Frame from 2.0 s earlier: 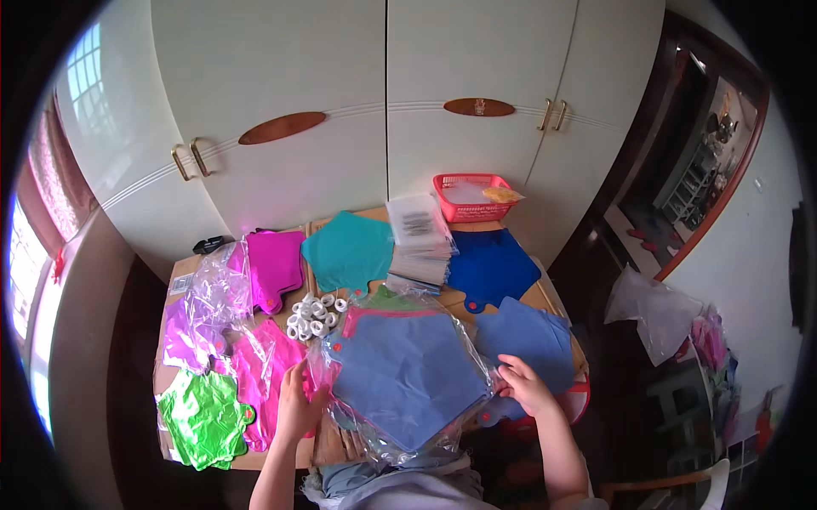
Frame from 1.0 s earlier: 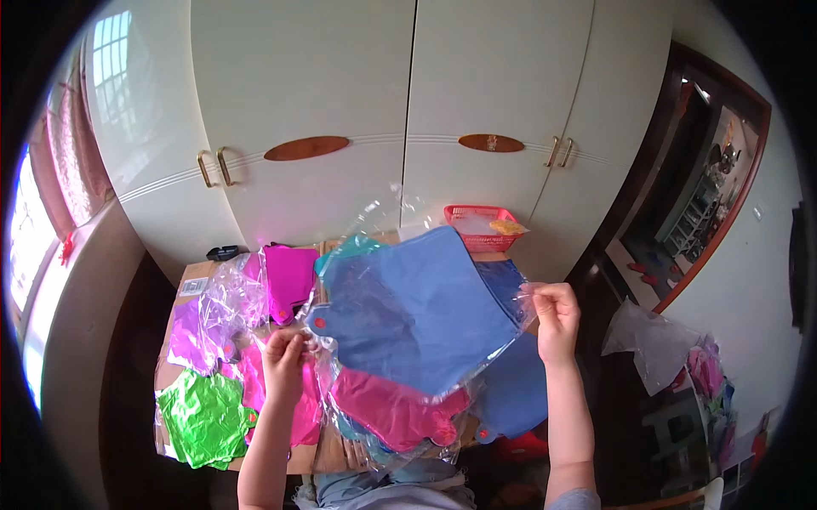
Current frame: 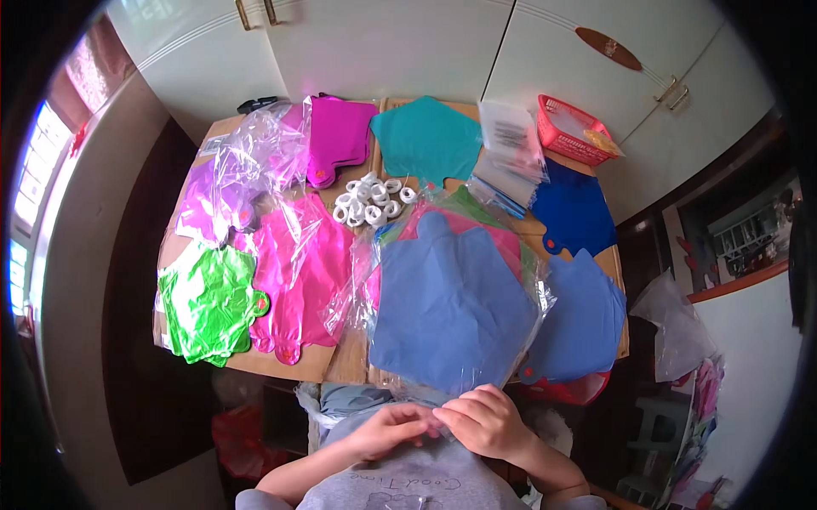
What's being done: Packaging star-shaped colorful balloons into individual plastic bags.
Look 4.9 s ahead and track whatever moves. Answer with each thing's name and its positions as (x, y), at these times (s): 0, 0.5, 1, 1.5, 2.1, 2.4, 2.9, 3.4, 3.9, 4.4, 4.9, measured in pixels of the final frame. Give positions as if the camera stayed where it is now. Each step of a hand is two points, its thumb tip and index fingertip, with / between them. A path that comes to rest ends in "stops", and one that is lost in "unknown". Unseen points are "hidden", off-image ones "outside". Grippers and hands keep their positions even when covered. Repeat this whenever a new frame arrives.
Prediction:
bunch of blue star balloons: (449, 306) (448, 307) (450, 307) (451, 309) (459, 297) (460, 290) (458, 298) stops
left hand: (423, 417)/(436, 421) (419, 407)/(434, 419) (436, 420)/(442, 419) (431, 428)/(429, 436) (468, 341)/(487, 308) (471, 344)/(486, 309) stops
right hand: (447, 422)/(445, 413) (442, 421)/(445, 415) (446, 416)/(446, 411) (478, 408)/(482, 402) (444, 425)/(438, 409) (454, 415)/(450, 412) (559, 405)/(563, 397) (519, 355)/(530, 368) (468, 370)/(483, 375) (475, 399)/(474, 396) (557, 388)/(564, 367)

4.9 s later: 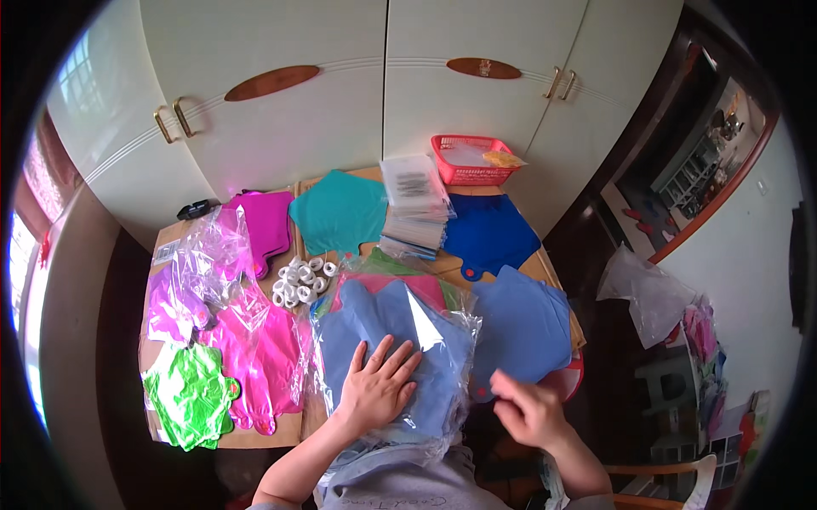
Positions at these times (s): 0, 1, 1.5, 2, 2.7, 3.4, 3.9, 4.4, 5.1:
clear plastic bag: (398, 361) (411, 359) (416, 361) (415, 360) (413, 360) (411, 359) (410, 358) (412, 362) (403, 365)
right hand: (501, 397)/(498, 377) (529, 381)/(525, 384) (521, 357)/(546, 340) (542, 333)/(562, 329) (507, 295)/(505, 283) (497, 265)/(499, 248) (552, 305)/(567, 284) (541, 382)/(543, 377) (472, 419)/(471, 412)

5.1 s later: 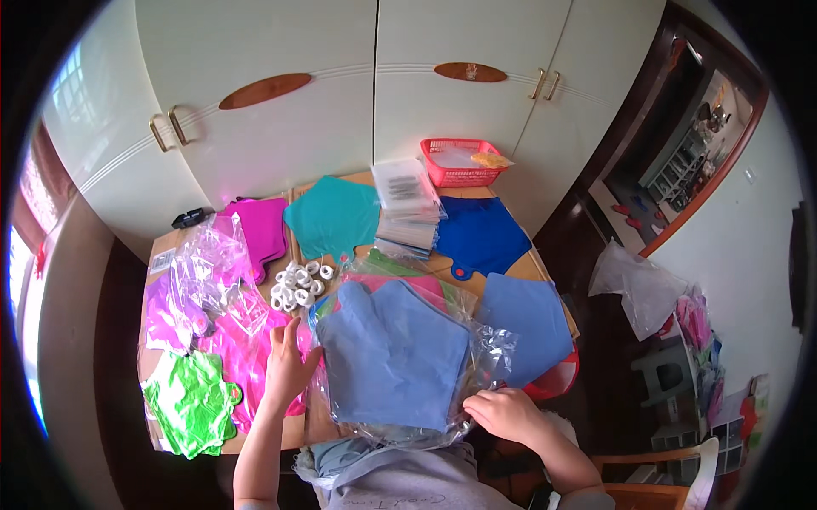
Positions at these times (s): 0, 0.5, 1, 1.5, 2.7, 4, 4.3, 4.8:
bunch of blue star balloons: (389, 354) (391, 354) (392, 353) (384, 337) (531, 347) (515, 327) stops
clear plastic bag: (401, 363) (403, 361) (400, 363) (392, 349) (252, 391) (234, 461) (191, 452) (278, 411)
left hand: (317, 352)/(295, 318) (315, 354)/(291, 321) (315, 351)/(295, 320) (300, 338)/(301, 322) (132, 372)/(133, 353) (152, 455)/(130, 417) (158, 483)/(123, 455) (291, 457)/(265, 404)
right hand: (471, 412)/(470, 406) (468, 419)/(463, 398) (449, 408)/(432, 401) (432, 372)/(421, 355) (563, 324)/(556, 313) (533, 292)/(545, 271) (440, 389)/(440, 323) (326, 428)/(291, 411)

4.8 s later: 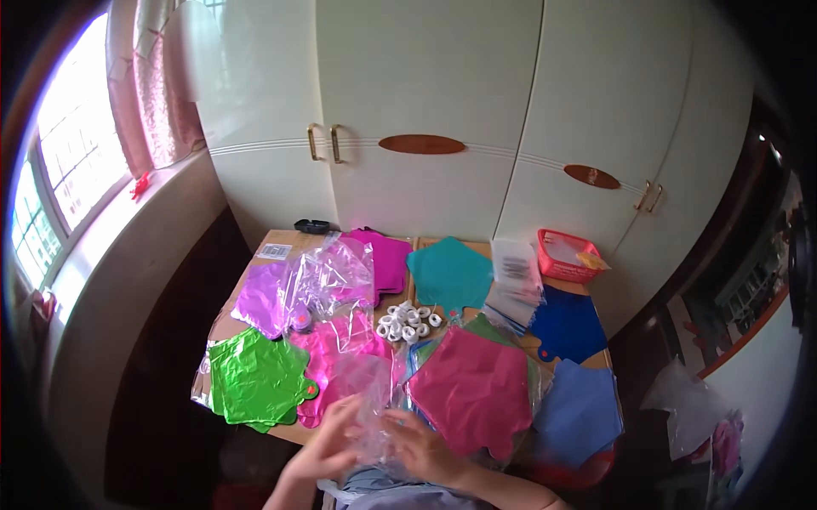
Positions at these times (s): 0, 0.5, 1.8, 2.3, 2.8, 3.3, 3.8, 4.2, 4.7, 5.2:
clear plastic bag: (368, 414) (311, 352) (326, 306) (327, 281) stops
small white ribbon roll: hidden hidden hidden (456, 306) (456, 306) (452, 304) (442, 311) (429, 309) hidden hidden
left hand: (357, 455)/(359, 405) (259, 364)/(257, 367) (306, 298)/(292, 290) (275, 325)/(266, 311) (378, 375)/(372, 365) (356, 302)/(358, 289) (383, 333)/(392, 317) (388, 334)/(390, 325) (387, 399)/(378, 394) (388, 393)/(383, 394)
right hand: (398, 444)/(379, 418) (353, 325)/(359, 308) (305, 356)/(298, 348) (454, 407)/(452, 383) (496, 383)/(495, 367) (450, 311)/(448, 301) (445, 310)/(438, 304) (432, 310)/(426, 305) (467, 421)/(460, 407) (463, 468)/(466, 440)

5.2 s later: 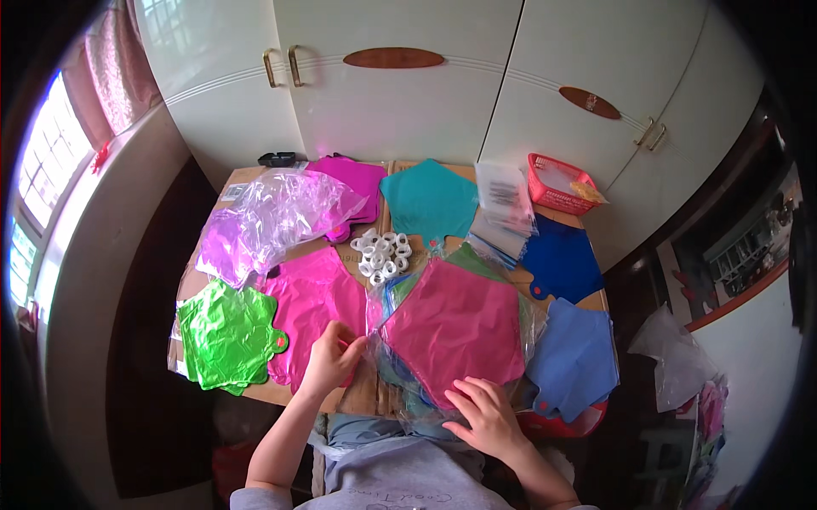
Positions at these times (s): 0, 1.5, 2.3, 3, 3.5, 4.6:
bunch of pink star balloons: (453, 331) (475, 338) (492, 295) (434, 365) (435, 355) (442, 354)
clear plastic bag: (453, 340) (471, 346) (489, 316) (438, 368) (439, 358) (447, 358)
left hand: (361, 340)/(356, 341) (337, 310)/(343, 311) (378, 254)/(367, 196) (383, 346)/(368, 334) (385, 417)/(381, 411) (430, 359)/(452, 342)
right hand: (449, 424)/(451, 393) (536, 388)/(548, 391) (618, 208)/(609, 212) (451, 293)/(449, 279) (391, 380)/(376, 362) (451, 412)/(446, 402)

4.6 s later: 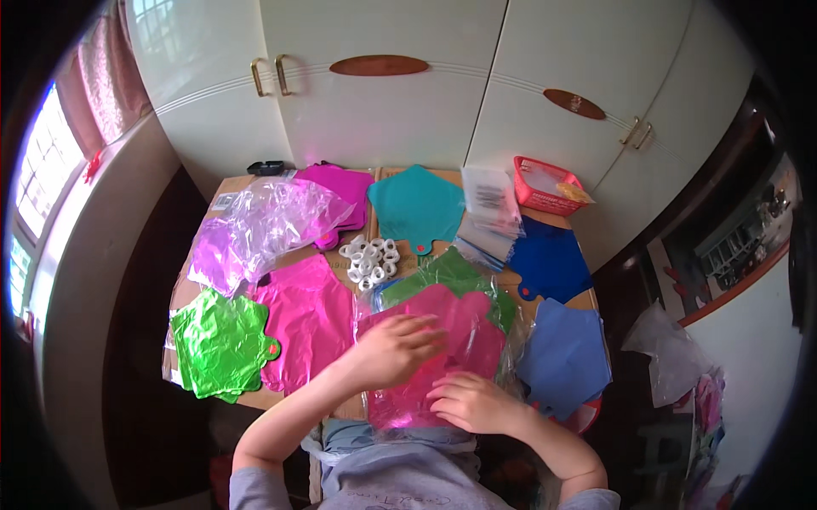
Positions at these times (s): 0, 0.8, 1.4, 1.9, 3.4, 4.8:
bunch of pink star balloons: (431, 357) (435, 358) (434, 358) (443, 360) (362, 328) (315, 327)
clear plastic bag: (437, 361) (446, 378) (435, 375) (446, 374) (241, 394) (231, 398)
left hand: (420, 363)/(442, 345) (468, 364)/(482, 347) (466, 364)/(473, 351) (448, 341)/(459, 318) (198, 374)/(193, 391) (184, 367)/(176, 359)
right hand: (444, 414)/(437, 405) (488, 477)/(492, 462) (452, 440)/(440, 420) (475, 391)/(466, 379) (409, 304)/(402, 304) (346, 306)/(354, 295)

